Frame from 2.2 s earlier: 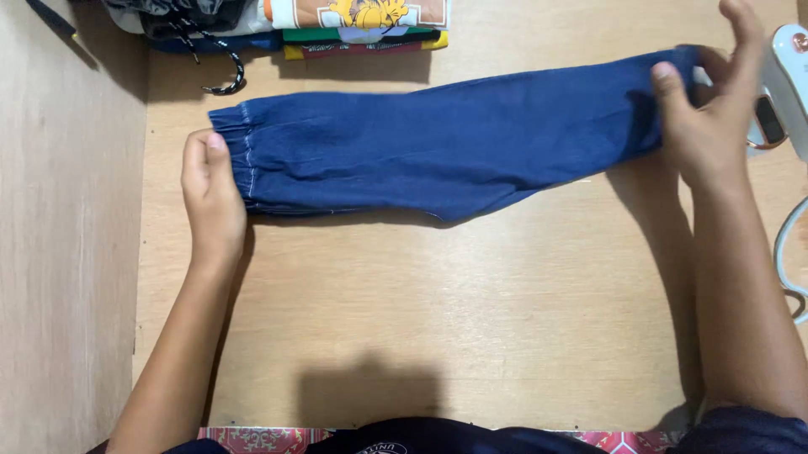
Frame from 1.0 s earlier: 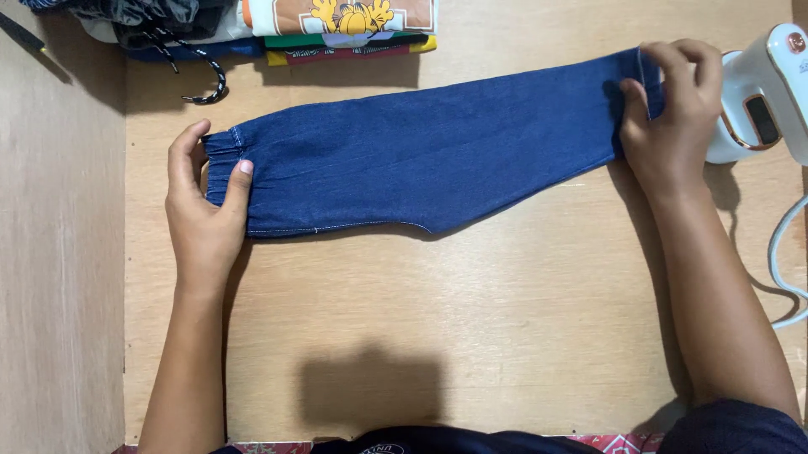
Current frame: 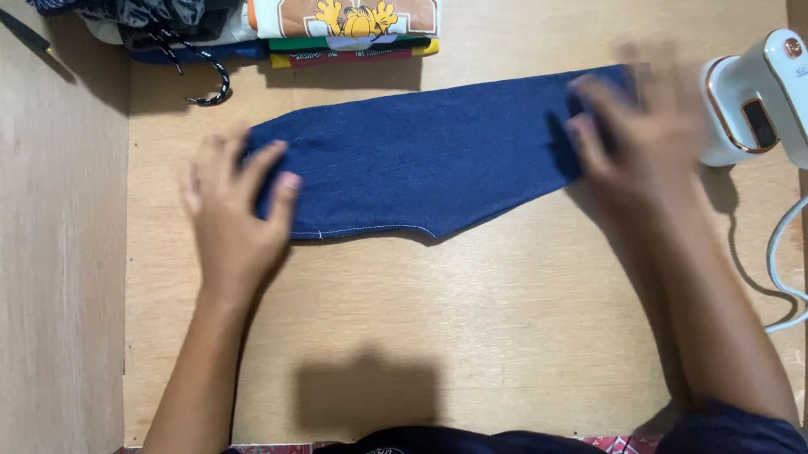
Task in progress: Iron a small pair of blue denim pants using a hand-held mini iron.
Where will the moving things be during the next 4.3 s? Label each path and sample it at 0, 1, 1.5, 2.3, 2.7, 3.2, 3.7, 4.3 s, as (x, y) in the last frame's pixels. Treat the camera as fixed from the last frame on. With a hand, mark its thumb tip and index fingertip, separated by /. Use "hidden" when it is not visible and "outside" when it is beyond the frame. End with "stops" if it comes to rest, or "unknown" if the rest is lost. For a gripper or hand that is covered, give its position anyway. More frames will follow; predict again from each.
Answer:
white mini iron: (754, 103) (442, 165) (524, 137) (602, 117) (584, 128) (616, 102) (462, 140) (440, 127)
left hand: (299, 181)/(282, 147) (252, 178)/(234, 145) (255, 182)/(238, 146) (254, 184)/(234, 147) (252, 182)/(234, 147) (255, 184)/(236, 146) (252, 180)/(233, 145) (252, 177)/(234, 141)
right hand: (588, 128)/(600, 95) (436, 190)/(445, 103) (507, 167)/(556, 64) (594, 141)/(640, 42) (575, 154)/(614, 55) (581, 132)/(640, 38) (463, 168)/(474, 64) (427, 181)/(425, 78)

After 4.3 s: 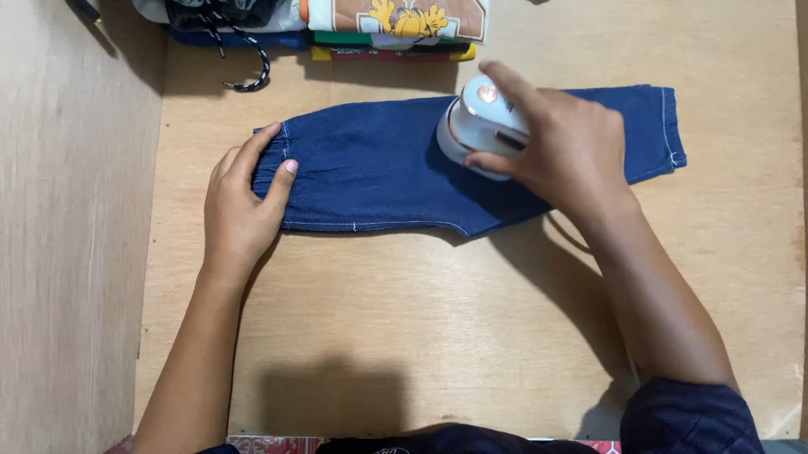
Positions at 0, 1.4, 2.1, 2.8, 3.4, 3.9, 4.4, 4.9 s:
blue denim pants: (465, 164) (465, 164) (486, 162) (486, 163) (483, 160) (488, 169) (485, 172) (479, 174)
white mini iron: (486, 129) (547, 166) (547, 166) (505, 156) (387, 141) (410, 177) (414, 188) (367, 167)
left hand: (294, 165)/(278, 127) (293, 160)/(278, 123) (363, 132)/(350, 79) (487, 159)/(503, 113) (370, 151)/(390, 101) (382, 176)/(407, 130) (384, 183)/(414, 135) (343, 171)/(376, 126)
right hand: (467, 181)/(477, 80) (599, 121)/(606, 82) (685, 129)/(719, 78) (678, 130)/(708, 83) (675, 130)/(704, 81) (679, 131)/(709, 84) (676, 130)/(698, 90) (668, 133)/(689, 94)

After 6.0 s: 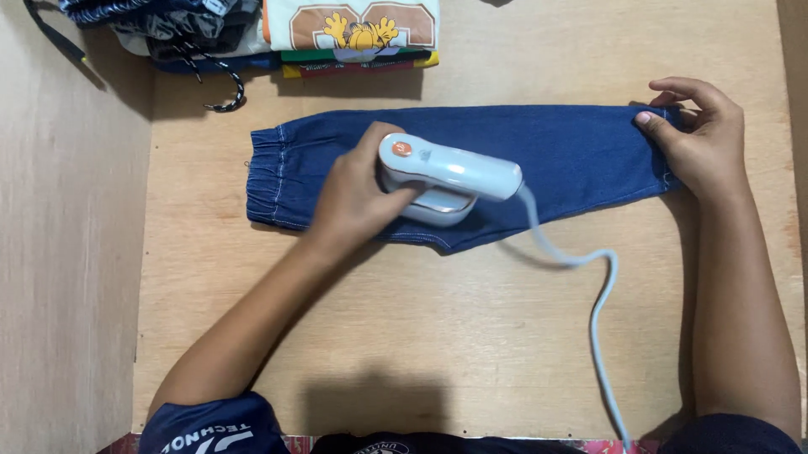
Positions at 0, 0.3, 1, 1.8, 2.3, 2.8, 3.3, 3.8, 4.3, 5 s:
white mini iron: (439, 177) (464, 200) (456, 206) (533, 152) (576, 143) (601, 134) (594, 137) (694, 101) (567, 145) (529, 176)
left hand: (420, 197)/(415, 151) (450, 208)/(431, 162) (451, 250)/(437, 149) (452, 280)/(423, 145) stops
right hand: (638, 119)/(649, 89) (637, 117)/(649, 92) (462, 253)/(446, 198) (530, 213)/(533, 130) (556, 208)/(601, 94) (583, 196)/(637, 79) (581, 198)/(638, 77) (641, 159)/(742, 47) (553, 205)/(602, 93) (539, 224)/(576, 115)

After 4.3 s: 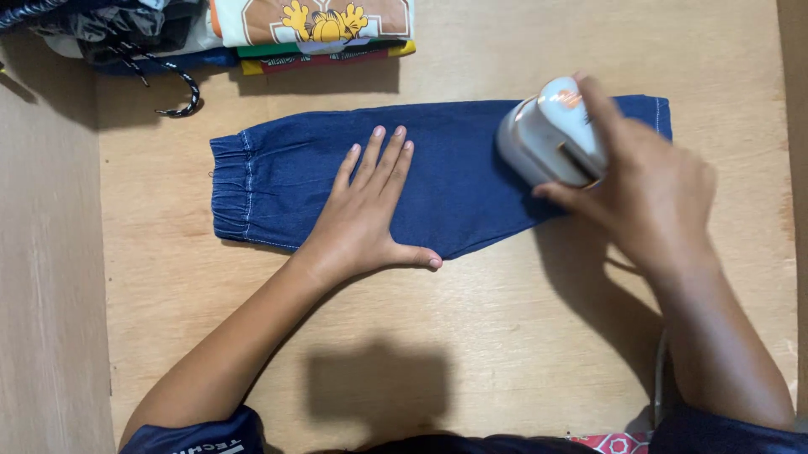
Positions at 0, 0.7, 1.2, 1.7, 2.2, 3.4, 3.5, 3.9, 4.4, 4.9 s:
blue denim pants: (443, 175) (443, 175) (443, 175) (443, 175) (448, 169) (440, 86) (432, 128) (428, 135) (432, 150) (433, 148)
white mini iron: (552, 136) (511, 174) (615, 128) (726, 76) (742, 75) stops
left hand: (440, 278)/(405, 143) (442, 274)/(407, 143) (440, 277)/(406, 144) (435, 264)/(405, 138) (325, 143)/(296, 98) (237, 144)/(246, 105) (252, 169)/(273, 135) (256, 185)/(269, 155) (253, 209)/(267, 194) (273, 227)/(281, 197)
right hand: (539, 195)/(585, 79) (525, 215)/(560, 102) (609, 180)/(648, 67) (674, 119)/(764, 32) (610, 109)/(634, 53) (689, 114)/(683, 100) (650, 147)/(640, 134) (628, 179)/(620, 165) (644, 167)/(632, 161) (647, 169)/(637, 166)

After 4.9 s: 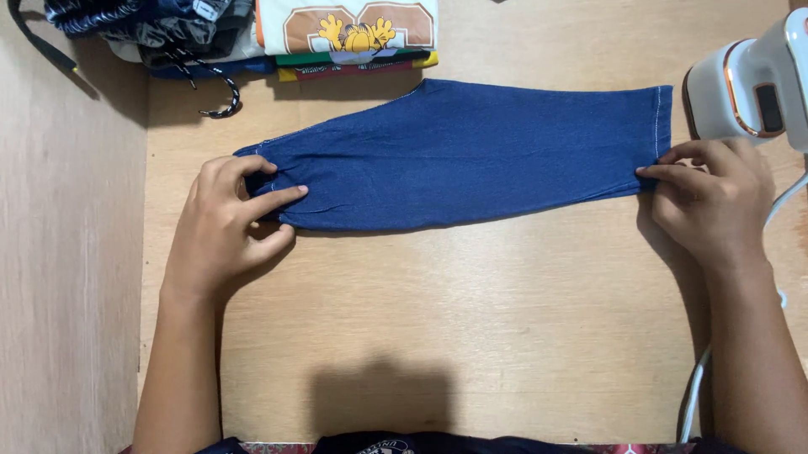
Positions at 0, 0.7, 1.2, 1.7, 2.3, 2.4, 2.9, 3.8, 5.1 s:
white mini iron: (752, 88) (752, 88) (755, 70) (396, 168) (458, 125) (471, 126) (510, 131) (539, 122) (528, 159)
left hand: (288, 226)/(297, 197) (337, 214)/(335, 171) (263, 150)/(257, 119) (286, 157)/(272, 129) (315, 176)/(276, 131) (330, 177)/(298, 127) (439, 199)/(417, 122) (440, 202)/(420, 126) (440, 211)/(419, 135)
right hand: (664, 181)/(653, 178) (612, 190)/(607, 150) (757, 81)/(784, 50) (443, 183)/(408, 131) (456, 182)/(428, 102) (468, 179)/(446, 96) (502, 189)/(514, 74) (522, 171)/(551, 84) (521, 189)/(553, 80)

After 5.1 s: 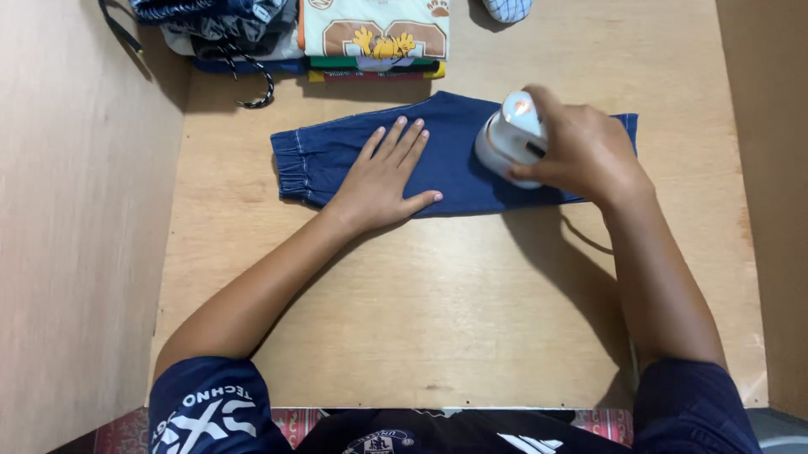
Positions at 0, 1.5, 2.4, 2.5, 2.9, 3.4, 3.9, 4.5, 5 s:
blue denim pants: (454, 156) (454, 156) (454, 156) (454, 156) (454, 156) (444, 217) (443, 219) (442, 176) (440, 184)
white mini iron: (515, 139) (573, 122) (605, 126) (628, 113) (681, 108) (693, 111) (702, 110) stops
left hand: (439, 197)/(422, 132) (440, 192)/(423, 128) (442, 194)/(425, 130) (441, 196)/(423, 131) (439, 202)/(422, 140) (401, 277)/(397, 207) (280, 247)/(291, 229) (265, 122)/(244, 99) (266, 198)/(238, 141)
right hand: (509, 176)/(536, 85) (573, 167)/(591, 102) (608, 173)/(634, 109) (622, 162)/(653, 98) (659, 146)/(710, 85) (645, 168)/(682, 111) (628, 238)/(628, 230) (621, 134)/(626, 117) (628, 205)/(618, 190)

